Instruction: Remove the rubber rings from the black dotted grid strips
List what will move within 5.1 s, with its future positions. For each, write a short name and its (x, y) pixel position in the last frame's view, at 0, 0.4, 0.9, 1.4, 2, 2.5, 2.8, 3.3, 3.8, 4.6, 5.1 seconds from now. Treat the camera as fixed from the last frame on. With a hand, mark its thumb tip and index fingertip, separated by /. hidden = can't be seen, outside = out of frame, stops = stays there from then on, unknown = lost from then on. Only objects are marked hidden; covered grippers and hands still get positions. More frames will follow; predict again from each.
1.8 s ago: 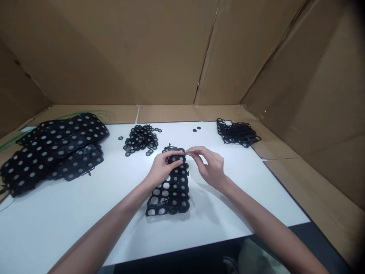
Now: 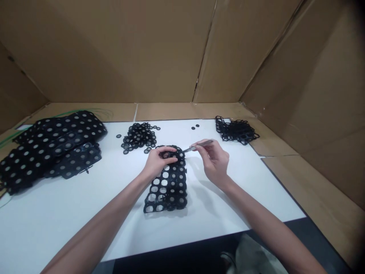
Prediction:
metal tweezers: (198, 146) (190, 149) (189, 149) (183, 151) (193, 147) (191, 150) (188, 153) (198, 149) (196, 150) (199, 145) (198, 147)
left hand: (179, 159)/(177, 152) (178, 158)/(180, 150) (178, 160)/(182, 151) (178, 161)/(183, 152) (182, 161)/(182, 153) (180, 161)/(183, 152) (180, 161)/(183, 152) (181, 161)/(181, 148) (178, 161)/(181, 148) (174, 152)/(179, 148) (177, 155)/(174, 142)
right hand: (198, 149)/(197, 148) (192, 152)/(190, 150) (190, 152)/(187, 150) (183, 155)/(179, 155) (194, 150)/(192, 150) (190, 153)/(187, 154) (187, 157)/(181, 157) (198, 151)/(196, 150) (196, 153)/(193, 151) (199, 149)/(197, 147) (199, 150)/(197, 147)

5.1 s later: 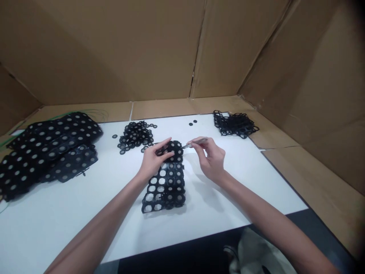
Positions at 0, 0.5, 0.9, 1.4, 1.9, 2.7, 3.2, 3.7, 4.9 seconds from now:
metal tweezers: (194, 143) (193, 143) (193, 145) (188, 146) (188, 145) (182, 149) (181, 152) (196, 145) (193, 148)
left hand: (174, 153)/(171, 140) (169, 150)/(171, 142) (172, 152)/(172, 142) (174, 155)/(175, 144) (174, 155)/(175, 144) (175, 156)/(176, 145) (174, 156)/(174, 143) (171, 152)/(172, 144) (181, 159)/(182, 149)
right hand: (195, 146)/(193, 144) (195, 146)/(193, 144) (192, 148)/(190, 145) (189, 149)/(186, 146) (190, 150)/(186, 146) (181, 152)/(176, 152) (181, 153)/(174, 153) (198, 147)/(194, 144) (192, 151)/(189, 148)

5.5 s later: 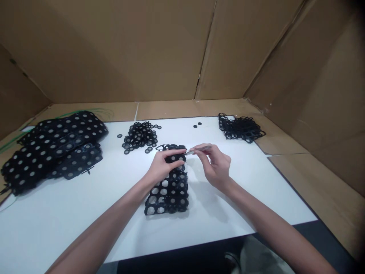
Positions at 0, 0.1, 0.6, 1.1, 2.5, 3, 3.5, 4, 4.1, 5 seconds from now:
metal tweezers: (198, 149) (198, 149) (192, 151) (196, 147) (186, 153) (197, 150) (196, 150) (192, 150) (191, 150) (197, 146)
left hand: (185, 162)/(186, 151) (185, 162)/(186, 151) (184, 161)/(186, 152) (177, 162)/(181, 150) (180, 162)/(184, 151) (176, 158)/(181, 151) (181, 159)/(182, 149) stops
right hand: (199, 154)/(195, 151) (198, 153)/(195, 151) (190, 155)/(185, 154) (195, 151)/(191, 149) (187, 156)/(179, 156) (199, 152)/(196, 150) (196, 154)/(191, 151) (192, 153)/(187, 152) (190, 154)/(185, 153) (198, 149)/(196, 148)

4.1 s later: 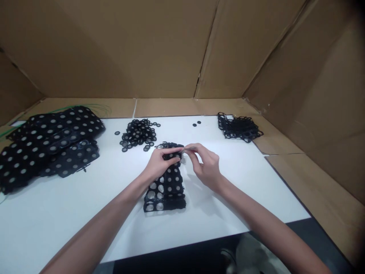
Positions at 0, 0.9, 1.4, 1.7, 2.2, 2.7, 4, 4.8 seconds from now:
metal tweezers: (191, 149) (198, 145) (196, 145) (190, 149) (194, 143) (202, 139) (194, 146) (184, 148)
right hand: (190, 153)/(185, 151) (199, 148)/(197, 147) (196, 149)/(193, 149) (190, 152)/(184, 151) (194, 146)/(191, 146) (205, 134)/(206, 139) (195, 148)/(193, 147) (184, 152)/(179, 152)

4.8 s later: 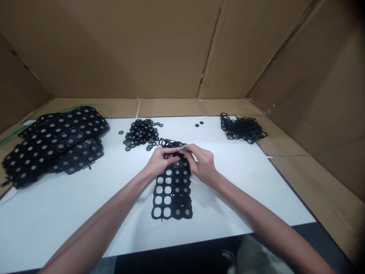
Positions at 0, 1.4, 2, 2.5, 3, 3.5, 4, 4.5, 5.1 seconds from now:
metal tweezers: (186, 148) (197, 146) (200, 144) (203, 143) (195, 147) (192, 149) stops
left hand: (181, 158)/(183, 147) (184, 159)/(185, 148) (182, 158)/(183, 146) (174, 161)/(176, 146) (177, 157)/(178, 148) (177, 161)/(178, 148) (177, 162)/(182, 148) stops
right hand: (186, 152)/(181, 152) (198, 149)/(195, 149) (204, 144)/(200, 143) (204, 145)/(202, 145) (193, 151)/(191, 149) (192, 152)/(189, 151) stops

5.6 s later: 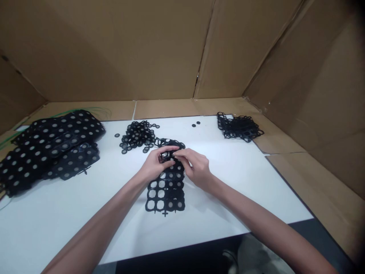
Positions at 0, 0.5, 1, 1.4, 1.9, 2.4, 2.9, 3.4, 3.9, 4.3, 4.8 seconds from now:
metal tweezers: (182, 155) (191, 147) (190, 149) (190, 150) (190, 150) (186, 149) (185, 150) (198, 148) (195, 151) (193, 151) (187, 151)
left hand: (174, 162)/(179, 149) (176, 161)/(177, 145) (175, 157)/(175, 151) (174, 157)/(175, 148) (176, 160)/(179, 153) (177, 161)/(180, 153) (176, 162)/(181, 153) (178, 159)/(180, 152) (178, 160)/(181, 153) (182, 163)/(183, 153) (181, 163)/(183, 152)
right hand: (182, 158)/(173, 158) (193, 148)/(190, 148) (190, 152)/(185, 150) (191, 152)/(187, 149) (189, 154)/(185, 151) (187, 152)/(183, 153) (188, 152)/(183, 152) (200, 150)/(197, 147) (194, 153)/(190, 152) (193, 154)/(190, 152) (188, 155)/(182, 155)

